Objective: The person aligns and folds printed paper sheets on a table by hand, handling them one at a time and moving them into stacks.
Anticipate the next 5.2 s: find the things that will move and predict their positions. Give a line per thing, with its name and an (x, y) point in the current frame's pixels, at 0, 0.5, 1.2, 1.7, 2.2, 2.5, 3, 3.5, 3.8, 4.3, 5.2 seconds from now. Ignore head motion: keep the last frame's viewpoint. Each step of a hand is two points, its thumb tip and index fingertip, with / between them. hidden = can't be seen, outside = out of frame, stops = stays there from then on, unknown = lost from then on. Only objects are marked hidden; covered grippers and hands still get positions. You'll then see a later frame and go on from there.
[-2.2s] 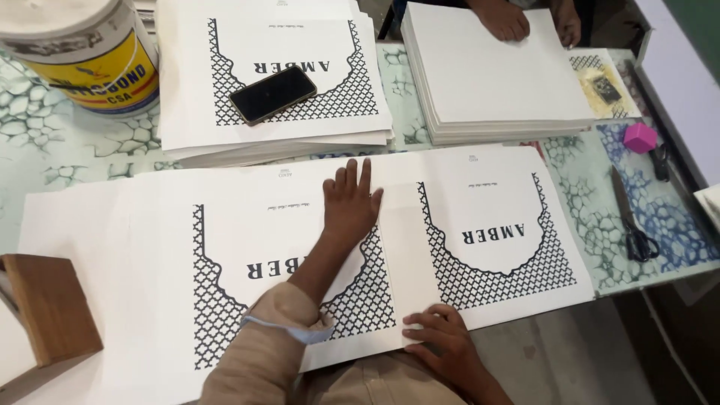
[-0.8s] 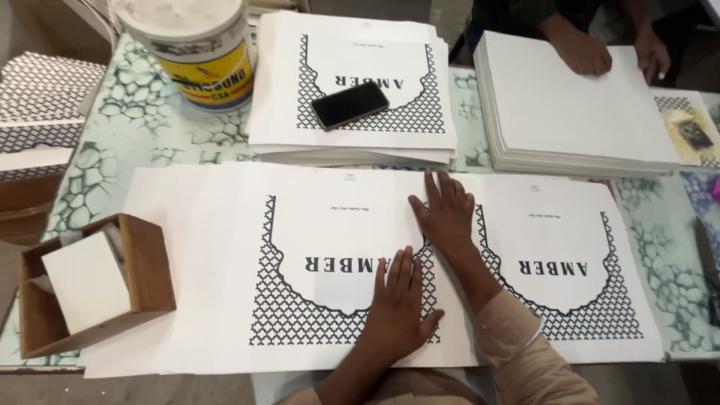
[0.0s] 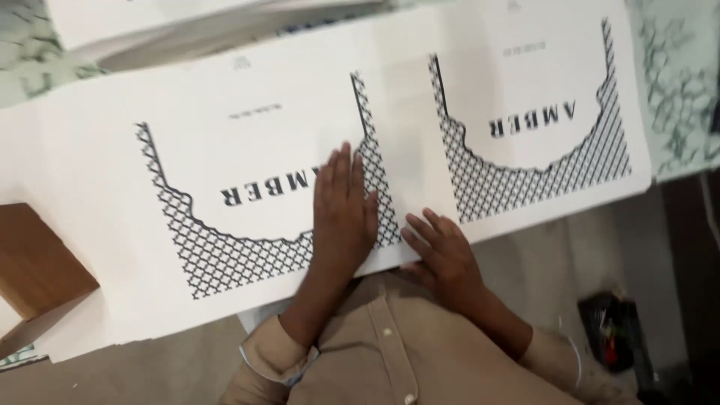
white AMBER printed sheet: (191, 11) outside outside outside outside (270, 200) (262, 210) (270, 203) (282, 203) (287, 192) (263, 204)
left hand: (374, 195)/(357, 160) (374, 188)/(356, 149) (294, 28)/outside outside outside (307, 309)/(323, 288) (315, 305)/(320, 287) (373, 179)/(374, 158) (389, 121)/(390, 98) (384, 113)/(370, 87) (374, 120)/(378, 103)
right hand: (404, 265)/(406, 230) (406, 264)/(412, 234) (423, 264)/(423, 248) (413, 260)/(414, 246) (410, 256)/(411, 243) (437, 194)/(419, 176) (389, 209)/(407, 163) (387, 202)/(398, 162) (389, 203)/(400, 163) (381, 216)/(401, 171) (405, 190)/(398, 172)

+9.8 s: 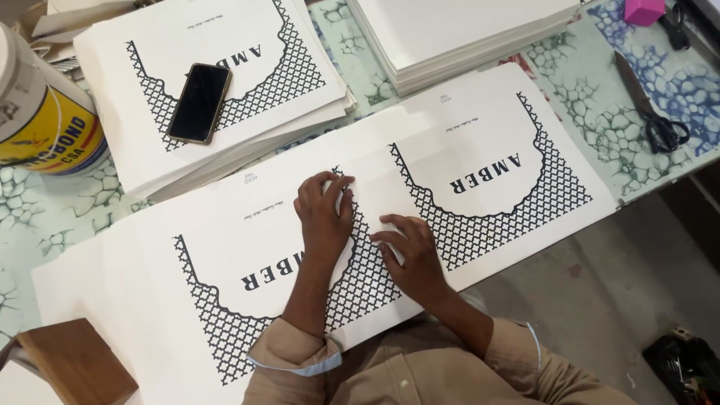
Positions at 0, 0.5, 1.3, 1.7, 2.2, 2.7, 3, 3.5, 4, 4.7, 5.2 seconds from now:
white AMBER printed sheet: (260, 268) (260, 268) (260, 265) (260, 266) (259, 269) (258, 273) (255, 272) (253, 273) (254, 269) (244, 269) (247, 274)
white AMBER printed sheet: (456, 23) (456, 23) (456, 23) (456, 23) (456, 23) (456, 23) (456, 23) (456, 23) (456, 23) (456, 23) (414, 28)
left hand: (349, 196)/(351, 181) (349, 197)/(351, 181) (348, 197)/(350, 181) (348, 197)/(349, 181) (347, 197)/(347, 181) (347, 195)/(311, 168) (346, 196)/(324, 168) (345, 213)/(361, 171) (351, 216)/(363, 179) (349, 201)/(338, 175) (342, 197)/(339, 182)
right hand: (383, 247)/(376, 239) (382, 248)/(376, 239) (381, 247)/(375, 239) (381, 248)/(375, 240) (380, 249)/(374, 240) (381, 254)/(374, 243) (378, 252)/(371, 243) (384, 250)/(376, 242) (387, 252)/(377, 237) (380, 244)/(376, 230) (453, 75)/(441, 66)

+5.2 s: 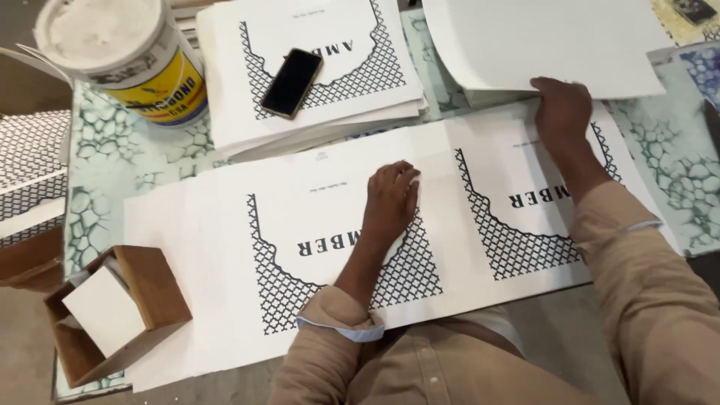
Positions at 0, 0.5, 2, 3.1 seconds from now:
white AMBER printed sheet: (315, 236) (314, 238) (325, 236) (325, 222)
white AMBER printed sheet: (540, 39) (643, 121) (530, 191) (518, 196)
left hand: (417, 186)/(417, 171) (415, 188)/(409, 165) (426, 180)/(418, 158) (423, 173)/(416, 146)
right hand: (546, 94)/(535, 84) (678, 210)/(690, 194) (557, 274)/(559, 256) (504, 287)/(489, 296)

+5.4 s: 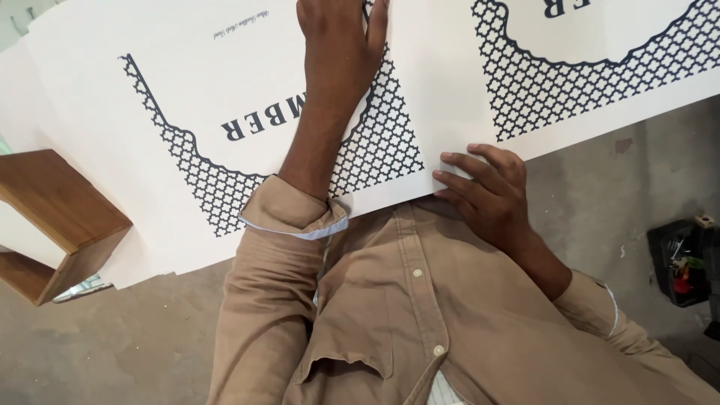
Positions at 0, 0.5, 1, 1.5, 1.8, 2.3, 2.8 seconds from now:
white AMBER printed sheet: (248, 107) (253, 112) (250, 119) (243, 118) (251, 128) stops
white AMBER printed sheet: (568, 23) outside (582, 0) outside outside stops
left hand: (383, 3)/outside (387, 7)/outside outside (402, 38)/outside (417, 148)/(398, 81) outside outside
right hand: (440, 189)/(439, 173) (440, 194)/(439, 180) (440, 200)/(440, 184) (442, 199)/(443, 179) (441, 189)/(444, 161) (445, 152)/(447, 138) (445, 152)/(449, 137)

